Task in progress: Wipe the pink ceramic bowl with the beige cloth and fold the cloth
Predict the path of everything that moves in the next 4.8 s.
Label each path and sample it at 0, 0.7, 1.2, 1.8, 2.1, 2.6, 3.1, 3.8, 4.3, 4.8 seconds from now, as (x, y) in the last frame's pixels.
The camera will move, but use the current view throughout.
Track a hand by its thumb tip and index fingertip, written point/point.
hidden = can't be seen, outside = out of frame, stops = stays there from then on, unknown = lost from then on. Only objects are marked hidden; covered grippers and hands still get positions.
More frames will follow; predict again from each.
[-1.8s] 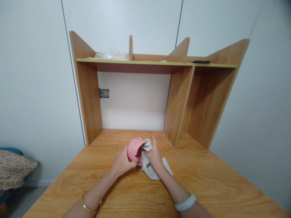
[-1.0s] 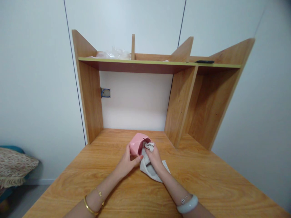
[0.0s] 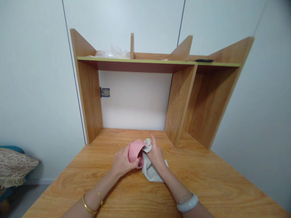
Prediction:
pink ceramic bowl: (137, 151) (139, 144) (136, 148) (136, 153) (138, 145) (137, 149) (134, 156) (138, 145) (136, 149) (134, 157)
left hand: (139, 159)/(134, 143) (139, 154)/(129, 138) (138, 155)/(131, 139) (138, 156)/(130, 137) (139, 154)/(128, 136) (138, 157)/(131, 141) (135, 158)/(134, 144) (141, 160)/(132, 139) (137, 159)/(132, 140) (134, 157)/(134, 143)

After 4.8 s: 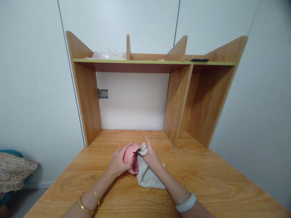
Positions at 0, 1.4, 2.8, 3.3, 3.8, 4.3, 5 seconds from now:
pink ceramic bowl: (132, 157) (135, 152) (128, 144) (134, 144) (142, 141) (164, 140) (168, 146)
left hand: (133, 158)/(132, 144) (137, 160)/(132, 143) (123, 143)/(122, 143) (132, 149)/(124, 140) (136, 152)/(134, 145) (138, 153)/(140, 158) (137, 153)/(139, 158)
right hand: (141, 151)/(144, 136) (145, 147)/(150, 135) (150, 143)/(149, 136) (141, 146)/(140, 140) (150, 142)/(147, 136) (172, 140)/(169, 139) (176, 145)/(173, 145)

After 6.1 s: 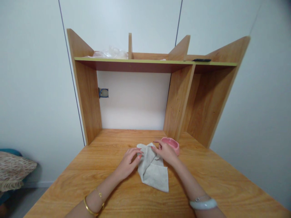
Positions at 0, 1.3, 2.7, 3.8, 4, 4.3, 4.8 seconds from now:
beige cloth: (153, 167) (139, 166) (139, 166) (139, 167) (138, 167) (138, 168) (138, 171)
left hand: (141, 157)/(144, 156) (111, 152)/(111, 146) (112, 151)/(117, 151) (111, 163)/(114, 158) (111, 163)/(113, 161) (116, 164)/(116, 158) (115, 166)/(115, 167)
right hand: (155, 146)/(154, 144) (150, 152)/(147, 150) (152, 155)/(148, 151) (146, 161)/(151, 164) (146, 161)/(151, 165) (149, 167)/(150, 165) (152, 173)/(152, 170)

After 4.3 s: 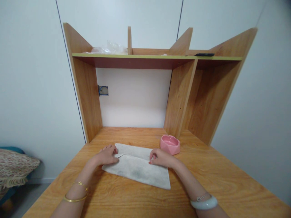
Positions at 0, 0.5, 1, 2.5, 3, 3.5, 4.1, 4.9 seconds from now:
beige cloth: (138, 165) (137, 168) (137, 167) (136, 158) (140, 160) (141, 159) (141, 158) (144, 157)
left hand: (116, 161)/(117, 155) (115, 163)/(116, 164) (115, 155)/(116, 154) (114, 146)/(116, 145) (123, 153)/(127, 153) (128, 166)/(134, 169) (128, 185)/(141, 172) (120, 148)/(122, 148)
right hand: (150, 164)/(151, 162) (152, 170)/(152, 167) (158, 164)/(156, 165) (155, 151)/(153, 148) (163, 151)/(167, 158) (160, 159)/(164, 162) (161, 153)/(164, 154) (157, 141)/(159, 139)

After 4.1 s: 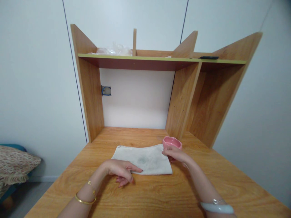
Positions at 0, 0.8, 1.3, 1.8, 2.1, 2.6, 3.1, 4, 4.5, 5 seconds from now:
beige cloth: (143, 159) (146, 159) (136, 160) (132, 162) (134, 161) (136, 161) (134, 161) (133, 157) (147, 159) (176, 173)
left hand: (131, 186)/(143, 173) (122, 149)/(124, 148) (119, 147)/(119, 152) unknown
right hand: (163, 155)/(167, 156) (160, 142)/(162, 141) (133, 145)/(132, 145) (122, 154)/(124, 156) (140, 147)/(141, 151) (147, 154)/(150, 161) (154, 173)/(147, 160) (145, 158)/(146, 158) (163, 163)/(161, 165) (198, 175)/(196, 175)

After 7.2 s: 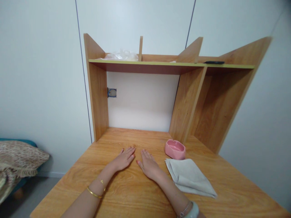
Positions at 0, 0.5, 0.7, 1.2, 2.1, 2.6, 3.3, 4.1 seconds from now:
right hand: (138, 161)/(142, 152) (139, 161)/(143, 153) (140, 162)/(143, 153) (140, 162)/(142, 153) (139, 165)/(142, 155) (142, 172)/(144, 161) (143, 173)/(144, 160) unknown

